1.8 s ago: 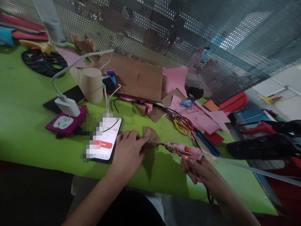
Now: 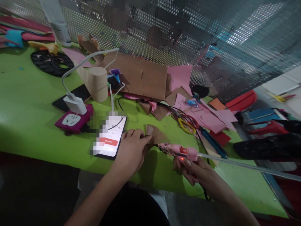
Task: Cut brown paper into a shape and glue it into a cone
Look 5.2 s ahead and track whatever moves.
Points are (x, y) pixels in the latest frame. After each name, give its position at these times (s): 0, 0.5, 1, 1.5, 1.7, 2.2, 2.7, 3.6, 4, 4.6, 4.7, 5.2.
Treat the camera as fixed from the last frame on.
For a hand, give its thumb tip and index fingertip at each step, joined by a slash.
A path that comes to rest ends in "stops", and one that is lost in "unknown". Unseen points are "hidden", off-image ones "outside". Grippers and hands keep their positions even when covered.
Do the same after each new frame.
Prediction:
right hand: (180, 157)/(176, 167) (179, 159)/(181, 171) (179, 159)/(176, 167) (185, 156)/(175, 161) (184, 155)/(176, 163) (182, 156)/(182, 170) (182, 157)/(184, 173) (180, 157)/(183, 173) (178, 159)/(181, 173) (178, 160)/(182, 174) (178, 159)/(181, 173) (183, 154)/(186, 168)

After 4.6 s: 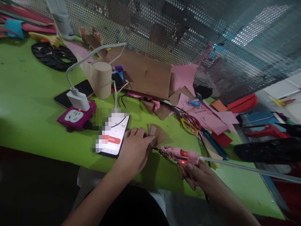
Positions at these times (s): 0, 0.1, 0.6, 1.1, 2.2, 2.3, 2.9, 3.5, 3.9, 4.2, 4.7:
pink hot glue gun: (184, 155) (185, 155) (190, 150) (194, 146) (195, 147) (195, 147) (194, 147) (195, 147) (201, 146) (196, 147) (197, 148)
right hand: (183, 161)/(185, 175) (183, 161)/(184, 174) (188, 155)/(189, 169) (193, 151)/(184, 155) (192, 150)/(189, 163) (192, 151)/(189, 164) (192, 151)/(190, 165) (194, 151)/(192, 166) (198, 149)/(189, 158) (193, 150)/(187, 157) (194, 152)/(191, 165)

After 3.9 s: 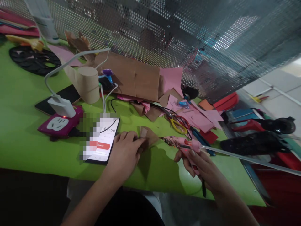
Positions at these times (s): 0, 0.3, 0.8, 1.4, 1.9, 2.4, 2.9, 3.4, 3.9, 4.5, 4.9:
pink hot glue gun: (187, 144) (183, 145) (184, 147) (185, 148) (186, 148) (187, 147) (184, 147) (184, 148) (184, 149) (211, 142) (198, 146)
left hand: (138, 147)/(146, 140) (140, 146)/(147, 141) (142, 145)/(148, 143) (142, 146)/(147, 143) (141, 146)/(148, 143) (142, 146)/(148, 143) (142, 146)/(148, 144) (141, 146)/(147, 143) (141, 146)/(147, 143) (138, 144)/(145, 143) (143, 138)/(139, 134)
right hand: (184, 147)/(178, 157) (180, 149)/(177, 156) (182, 150)/(180, 163) (182, 152)/(182, 165) (184, 151)/(177, 157) (183, 151)/(180, 162) (182, 152)/(182, 165) (181, 152)/(182, 166) (181, 154)/(182, 168) (217, 146)/(200, 148) (204, 146)/(193, 151)

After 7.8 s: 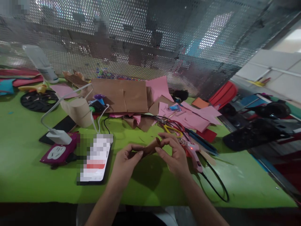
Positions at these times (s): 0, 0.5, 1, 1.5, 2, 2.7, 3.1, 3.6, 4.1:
left hand: (144, 151)/(144, 149) (153, 159)/(149, 149) (147, 153)/(144, 149) (145, 154)/(143, 150) (147, 155)/(146, 151) (146, 154)/(143, 150) (146, 153)/(145, 150) (147, 153)/(147, 153) (145, 150)/(148, 150)
right hand: (158, 147)/(161, 148) (162, 144)/(162, 146) (161, 146)/(164, 150) (155, 150)/(152, 146) (151, 151)/(150, 150) (157, 147)/(159, 151) (158, 146)/(158, 149) (151, 152)/(151, 149) (154, 148)/(156, 148)

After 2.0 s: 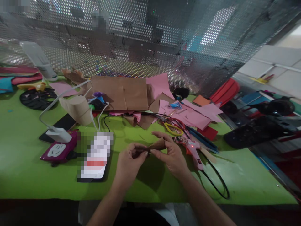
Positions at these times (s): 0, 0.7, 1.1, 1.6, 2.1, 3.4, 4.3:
right hand: (152, 149)/(151, 148) (158, 145)/(160, 148) (159, 144)/(158, 147) (151, 150)/(151, 147) (155, 146)/(157, 146) (154, 146)/(151, 145) (152, 147)/(150, 147)

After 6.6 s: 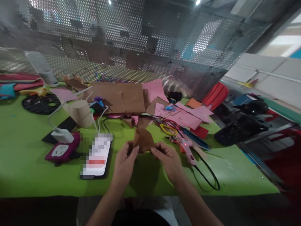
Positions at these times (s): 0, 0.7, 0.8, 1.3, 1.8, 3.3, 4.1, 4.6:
brown paper cutout: (143, 141) (147, 150) (151, 155) (155, 156) (156, 159) (159, 163) (160, 170) (161, 169)
left hand: (138, 146)/(139, 145) (140, 149)/(141, 153) (145, 154)/(145, 161) (149, 160)/(148, 149) (149, 159)/(147, 154) (144, 159)/(144, 155) (145, 163)/(145, 159) (143, 163)/(144, 161)
right hand: (151, 149)/(152, 153) (156, 149)/(153, 141) (155, 150)/(154, 138) (159, 149)/(158, 149) (161, 153)/(158, 151) (161, 160)/(163, 158) (167, 167)/(163, 173) (167, 165)/(165, 172)

